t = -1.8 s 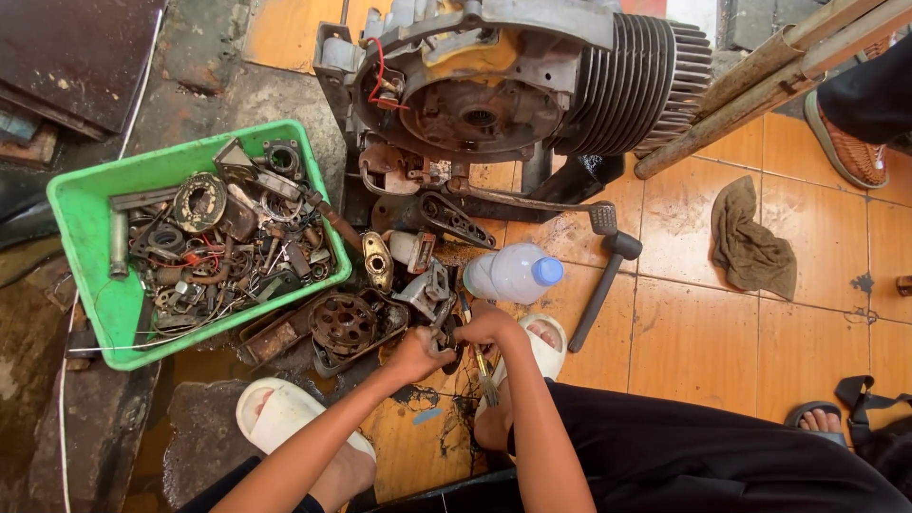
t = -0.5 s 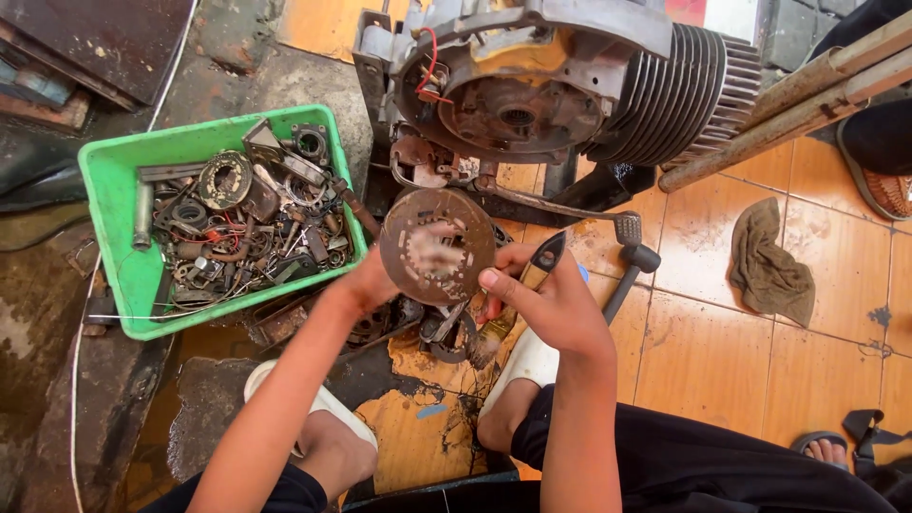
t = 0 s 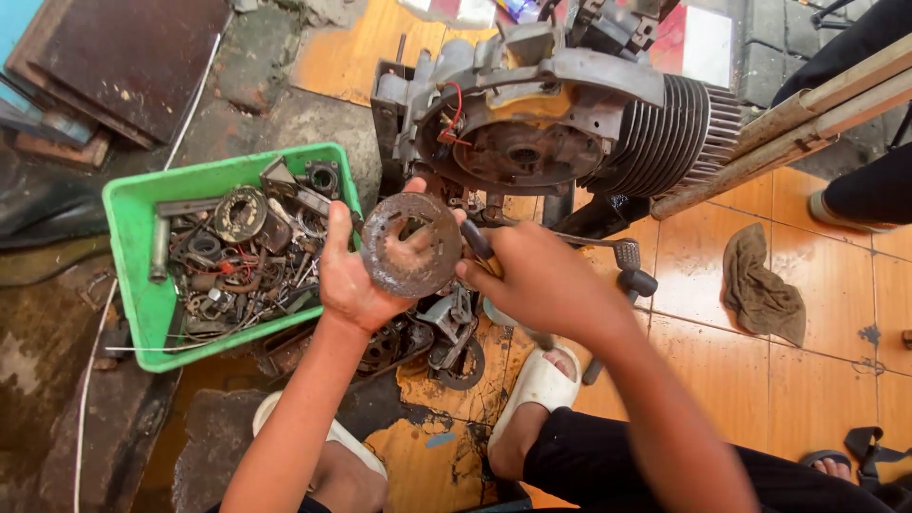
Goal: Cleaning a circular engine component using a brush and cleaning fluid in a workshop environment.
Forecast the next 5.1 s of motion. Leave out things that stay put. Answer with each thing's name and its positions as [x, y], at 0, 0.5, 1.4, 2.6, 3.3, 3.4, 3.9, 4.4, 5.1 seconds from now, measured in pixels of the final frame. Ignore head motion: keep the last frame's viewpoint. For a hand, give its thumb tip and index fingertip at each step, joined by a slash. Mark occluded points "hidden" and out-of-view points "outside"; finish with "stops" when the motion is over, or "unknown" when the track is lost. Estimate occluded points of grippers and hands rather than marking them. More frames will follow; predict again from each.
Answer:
round toothed metal clutch plate: [412, 245] [432, 230] [460, 288] [433, 260] [463, 266] [468, 266] [445, 256] [419, 249] [423, 250]
paintbrush with black-tipped handle: [499, 274] [597, 313] [566, 367] [496, 295] [532, 275] [529, 282] [537, 256] [516, 277] [515, 275]
left hand: [331, 206]/[412, 184] [366, 179]/[449, 156] [377, 265]/[455, 215] [356, 238]/[410, 196] [409, 240]/[466, 211] [417, 241]/[473, 211] [389, 237]/[447, 201] [353, 241]/[399, 199] [361, 241]/[406, 203]
right hand: [473, 271]/[482, 277] [554, 312]/[601, 318] [539, 376]/[524, 334] [480, 291]/[448, 293] [518, 286]/[517, 281] [504, 279]/[485, 266] [528, 268]/[524, 272] [494, 284]/[472, 274] [498, 285]/[479, 272]

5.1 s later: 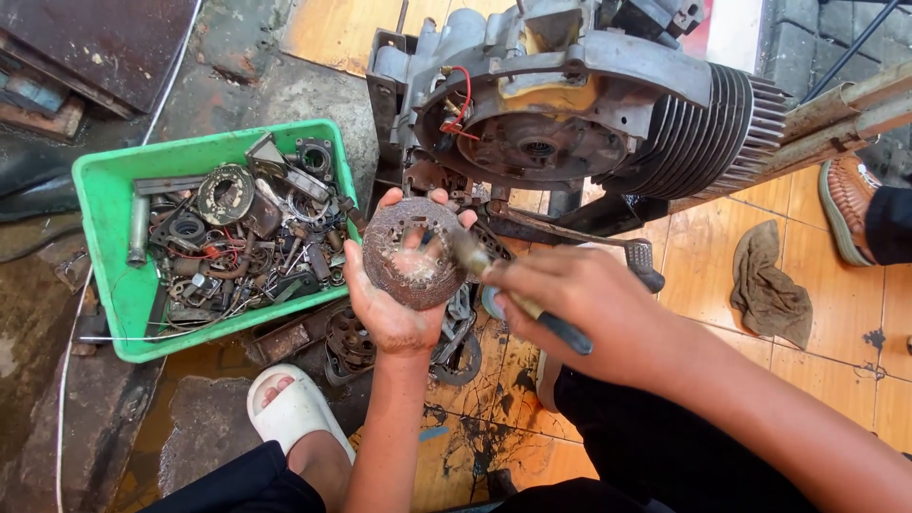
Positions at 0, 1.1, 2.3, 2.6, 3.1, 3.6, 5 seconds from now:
round toothed metal clutch plate: [416, 252] [454, 260] [423, 256] [423, 253] [443, 256] [463, 263] [449, 267]
paintbrush with black-tipped handle: [519, 292] [519, 302] [525, 274] [514, 277] [507, 272] [516, 291] [512, 305]
left hand: [348, 242]/[398, 199] [396, 232]/[460, 203] [363, 233]/[427, 196] [363, 232]/[420, 194] [381, 232]/[440, 188] [405, 233]/[463, 206] [363, 228]/[452, 217]
right hand: [499, 304]/[478, 286] [490, 308]/[467, 294] [505, 286]/[502, 301] [493, 288]/[490, 281] [488, 269]/[463, 254] [497, 280]/[481, 293] [490, 310]/[477, 331]

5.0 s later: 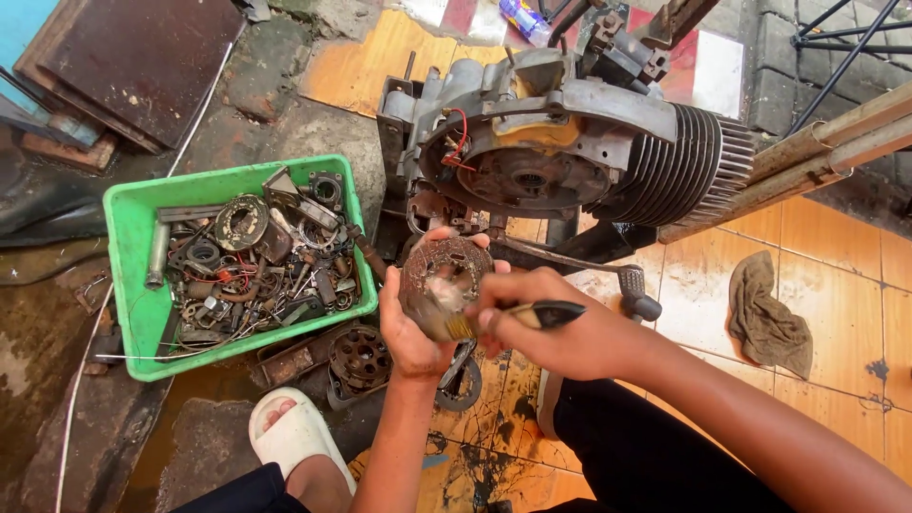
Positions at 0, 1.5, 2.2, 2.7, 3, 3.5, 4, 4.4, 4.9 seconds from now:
paintbrush with black-tipped handle: [502, 316] [522, 311] [519, 322] [526, 311] [496, 326] [518, 291] [521, 307] [511, 317] [522, 313]
left hand: [369, 249]/[450, 240] [399, 278]/[454, 235] [370, 265]/[421, 222] [368, 262]/[425, 232] [377, 256]/[459, 238] [390, 252]/[460, 233] [395, 270]/[450, 233] [391, 253]/[432, 226] [413, 248]/[468, 241]
right hand: [481, 320]/[470, 340] [499, 306]/[486, 307] [499, 311]/[485, 327] [505, 306]/[488, 312] [468, 324]/[455, 337] [495, 285]/[475, 295] [506, 302]/[487, 309] [486, 319]/[477, 324] [508, 322]/[499, 330]

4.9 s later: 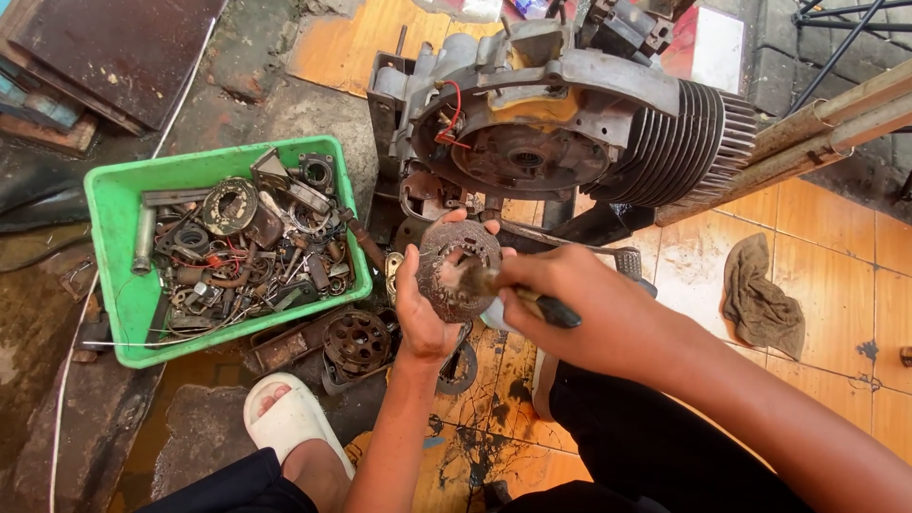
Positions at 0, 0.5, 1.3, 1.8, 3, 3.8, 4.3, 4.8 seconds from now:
round toothed metal clutch plate: [459, 269] [438, 265] [461, 277] [467, 279] [469, 268] [448, 271] [398, 281] [425, 256]
paintbrush with black-tipped handle: [519, 295] [511, 286] [523, 291] [521, 283] [511, 282] [528, 283] [543, 277] [549, 273]
left hand: [406, 230]/[462, 223] [380, 221]/[430, 205] [410, 232]/[479, 214] [420, 239]/[482, 223] [447, 268]/[483, 224] [389, 244]/[446, 218] [341, 256]/[404, 262] [374, 244]/[412, 209]
right hand: [504, 304]/[495, 312] [501, 284]/[490, 284] [493, 286]/[488, 298] [500, 283]/[493, 292] [494, 279]/[485, 294] [511, 280]/[504, 289] [522, 271]/[511, 287] [524, 263]/[512, 271]

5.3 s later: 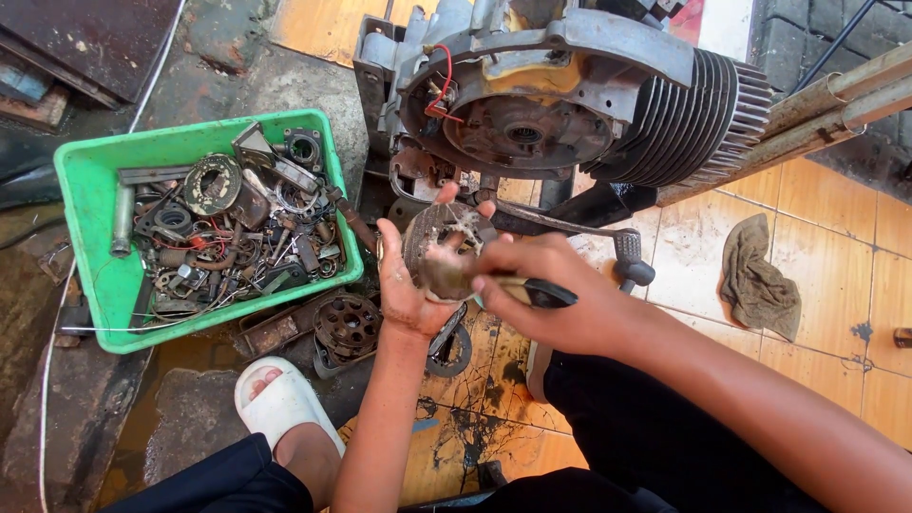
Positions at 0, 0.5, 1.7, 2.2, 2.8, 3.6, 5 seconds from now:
paintbrush with black-tipped handle: [499, 285] [498, 292] [494, 296] [507, 246] [510, 281] [502, 266] [507, 283]
left hand: [367, 222]/[447, 187] [380, 222]/[456, 200] [373, 213]/[444, 188] [389, 219]/[458, 213] [379, 219]/[441, 196] [365, 216]/[437, 192] [381, 204]/[465, 201]
right hand: [474, 287]/[465, 290] [482, 288]/[483, 305] [471, 300]/[469, 313] [486, 249]/[472, 247] [495, 281]/[490, 301] [495, 275]/[496, 284] [488, 283]/[490, 302]

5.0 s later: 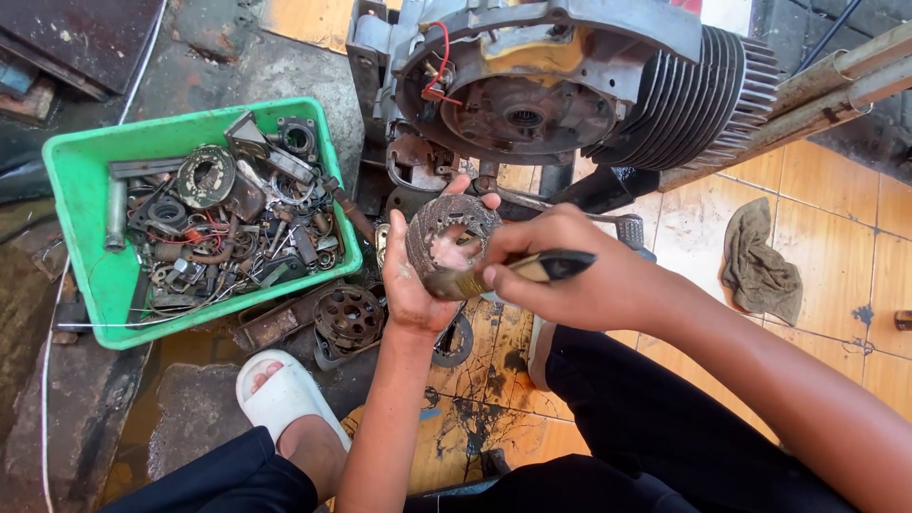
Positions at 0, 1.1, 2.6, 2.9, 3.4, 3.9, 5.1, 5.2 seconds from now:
round toothed metal clutch plate: [453, 245] [443, 242] [434, 244] [436, 247] [443, 248] [449, 249] stops
paintbrush with black-tipped handle: [510, 272] [510, 242] [515, 249] [511, 274] [508, 243] [523, 253] [513, 251] [500, 249]
left hand: [378, 193]/[464, 189] [374, 209]/[447, 178] [374, 211]/[443, 185] [378, 213]/[447, 188] [387, 210]/[456, 185] [395, 216]/[459, 192] [403, 212]/[459, 188] [402, 213]/[459, 187]
right hand: [490, 272]/[492, 292] [498, 249]/[496, 257] [486, 250]/[528, 255] [487, 277]/[507, 281] [485, 244]/[505, 250] [483, 256]/[500, 259] [492, 244]/[514, 251] [491, 251]/[511, 254]

